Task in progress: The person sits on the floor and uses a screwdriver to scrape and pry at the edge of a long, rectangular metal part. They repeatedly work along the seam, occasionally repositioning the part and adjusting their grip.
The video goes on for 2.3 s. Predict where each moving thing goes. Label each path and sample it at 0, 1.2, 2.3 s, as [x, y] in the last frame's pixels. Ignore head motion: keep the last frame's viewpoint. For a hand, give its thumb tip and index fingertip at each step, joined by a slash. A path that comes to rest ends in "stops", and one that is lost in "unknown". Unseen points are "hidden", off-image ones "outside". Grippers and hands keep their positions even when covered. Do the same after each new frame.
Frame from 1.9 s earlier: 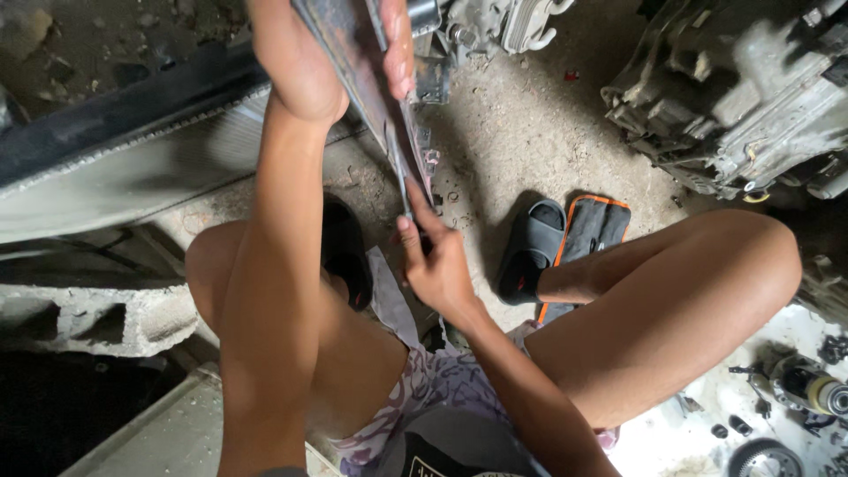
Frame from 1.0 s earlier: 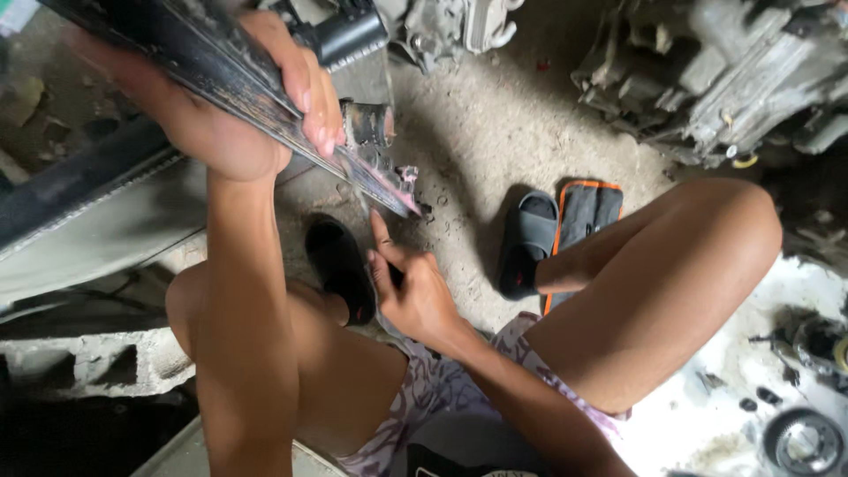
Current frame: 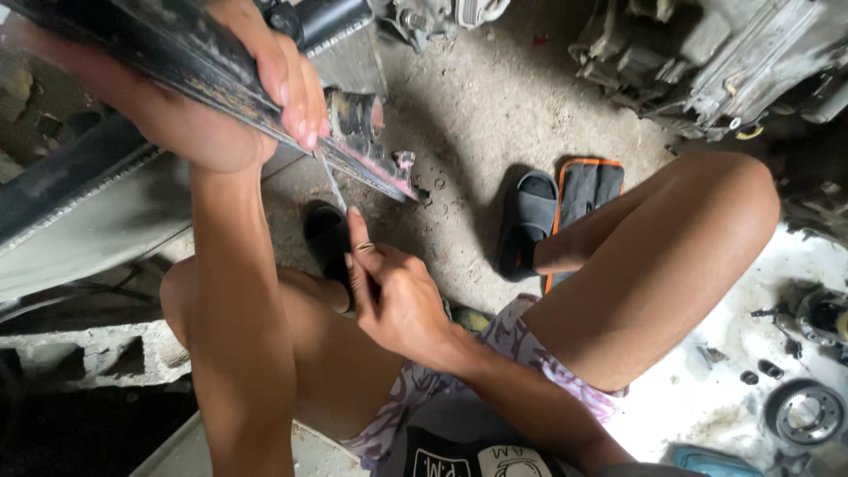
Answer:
long dark channel-shaped radiator tank: [199, 69] [295, 60] [370, 117]
flathead screwdriver with black and red handle: [342, 207] [390, 191] [469, 149]
left hand: [14, 88]/[273, 106] [184, 51]/[329, 62] outside/[380, 29]
right hand: [357, 262]/[358, 210] [402, 232]/[399, 194] [523, 180]/[501, 154]

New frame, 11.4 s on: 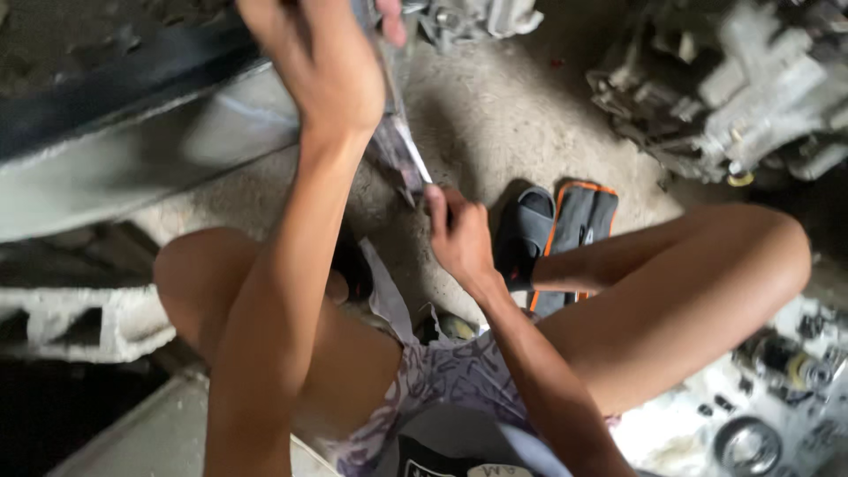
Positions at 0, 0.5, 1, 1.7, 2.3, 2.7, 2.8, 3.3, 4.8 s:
long dark channel-shaped radiator tank: [382, 73] hidden hidden [365, 15] outside [364, 9] [371, 10] [386, 22] outside
flathead screwdriver with black and red handle: [424, 176] [419, 173] [415, 151] [412, 150] [413, 121] [402, 72] [407, 96] [407, 53] outside
right hand: [429, 183]/[430, 203] [428, 186]/[428, 219] [424, 163]/[421, 204] [419, 154]/[417, 197] [416, 124]/[413, 170] [412, 100]/[410, 139] [414, 108]/[413, 146] [415, 86]/[410, 125] [465, 33]/[440, 122]

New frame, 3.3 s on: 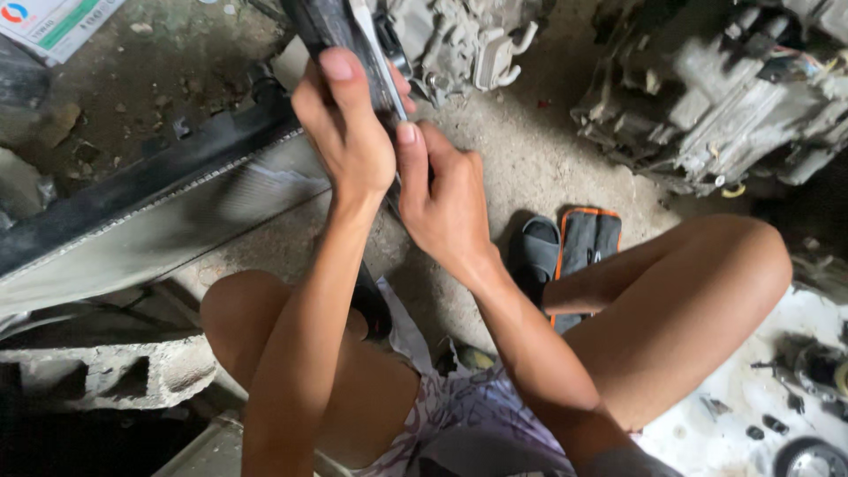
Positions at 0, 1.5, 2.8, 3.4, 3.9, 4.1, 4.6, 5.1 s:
long dark channel-shaped radiator tank: [379, 93] [389, 67] [375, 81] [371, 78] [356, 79] [350, 72] stops
flathead screwdriver with black and red handle: [400, 114] [420, 68] [414, 106] [456, 115] [447, 157] [440, 183] [463, 179] [432, 164]
left hand: [330, 55]/[378, 73] [361, 70]/[392, 88] [329, 83]/[402, 94] [311, 76]/[408, 83] [292, 71]/[384, 85] [289, 64]/[376, 78] [288, 54]/[373, 71] [282, 51]/[369, 68]
right hand: [409, 140]/[409, 171] [440, 96]/[430, 167] [420, 123]/[439, 152] [457, 120]/[499, 129] [450, 171]/[481, 167] [446, 196]/[464, 190] [483, 210]/[453, 155] [468, 210]/[429, 168]

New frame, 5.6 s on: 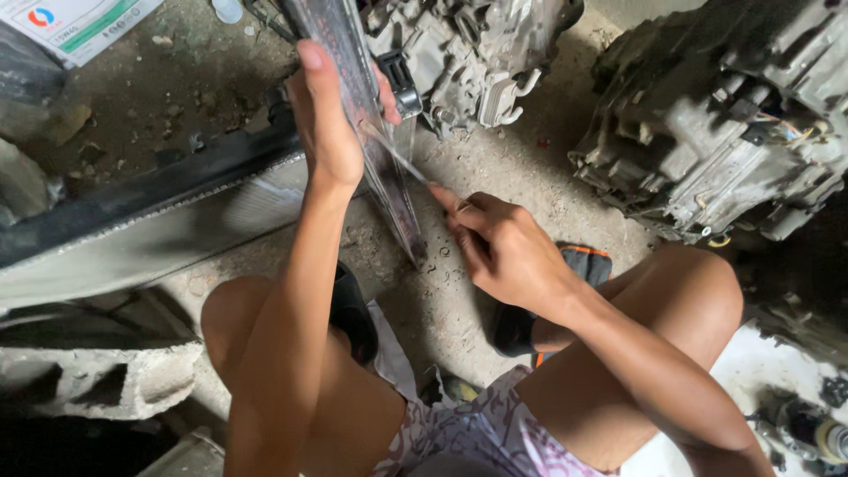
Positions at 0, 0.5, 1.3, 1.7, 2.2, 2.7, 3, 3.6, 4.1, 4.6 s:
long dark channel-shaped radiator tank: [358, 95] [341, 111] [331, 108] [326, 106] [314, 116] [288, 104] [277, 110] stops
flathead screwdriver with black and red handle: [431, 187] [442, 223] [404, 222] [389, 233] [391, 209] [381, 207] [389, 214] [373, 216] [377, 214] [371, 210]
left hand: [304, 61]/[381, 82] [275, 83]/[359, 94] [265, 90]/[353, 107] [273, 93]/[342, 94] [245, 103]/[321, 100] [196, 76]/[298, 84] [186, 89]/[288, 93] [185, 74]/[295, 86] [191, 78]/[298, 92] [191, 80]/[297, 97]
right hand: [466, 226]/[433, 184] [456, 243]/[435, 208] [422, 253]/[408, 202] [396, 263]/[395, 204] [404, 262]/[392, 200] [406, 273]/[389, 191] [417, 264]/[399, 203] [389, 251]/[381, 202] [393, 256]/[381, 205] [383, 254]/[376, 206]

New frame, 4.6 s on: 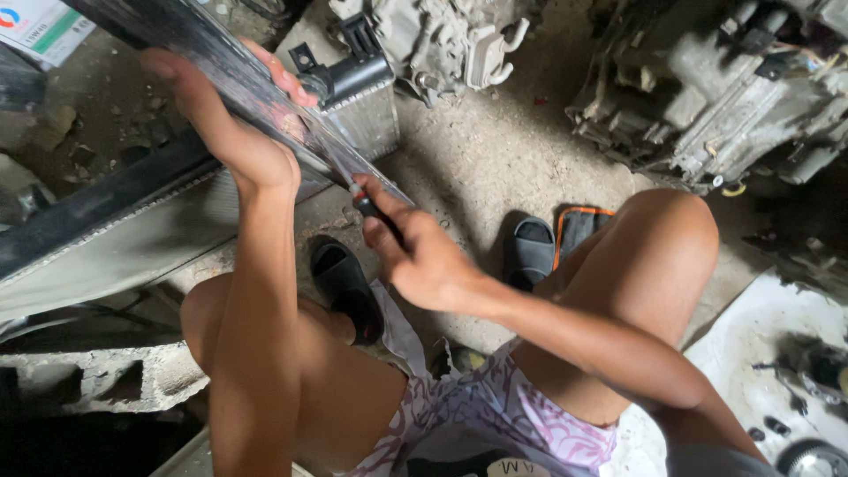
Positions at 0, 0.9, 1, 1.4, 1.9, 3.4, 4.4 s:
long dark channel-shaped radiator tank: [246, 93] [250, 94] [248, 93] [249, 92] [252, 104] [256, 105] [266, 111]
flathead screwdriver with black and red handle: [355, 191] [350, 205] [353, 193] [361, 198] [387, 192] [420, 194] [431, 174]
left hand: [139, 71]/[261, 77] [153, 78]/[270, 78] [155, 79]/[268, 82] [143, 83]/[270, 90] [128, 106]/[285, 111] [151, 115]/[293, 101] [169, 114]/[308, 111]
right hand: [371, 236]/[361, 185] [362, 236]/[357, 182] [364, 239]/[359, 186] [380, 242]/[370, 183] [430, 274]/[392, 194] [421, 217]/[423, 193] [447, 181]/[423, 218]

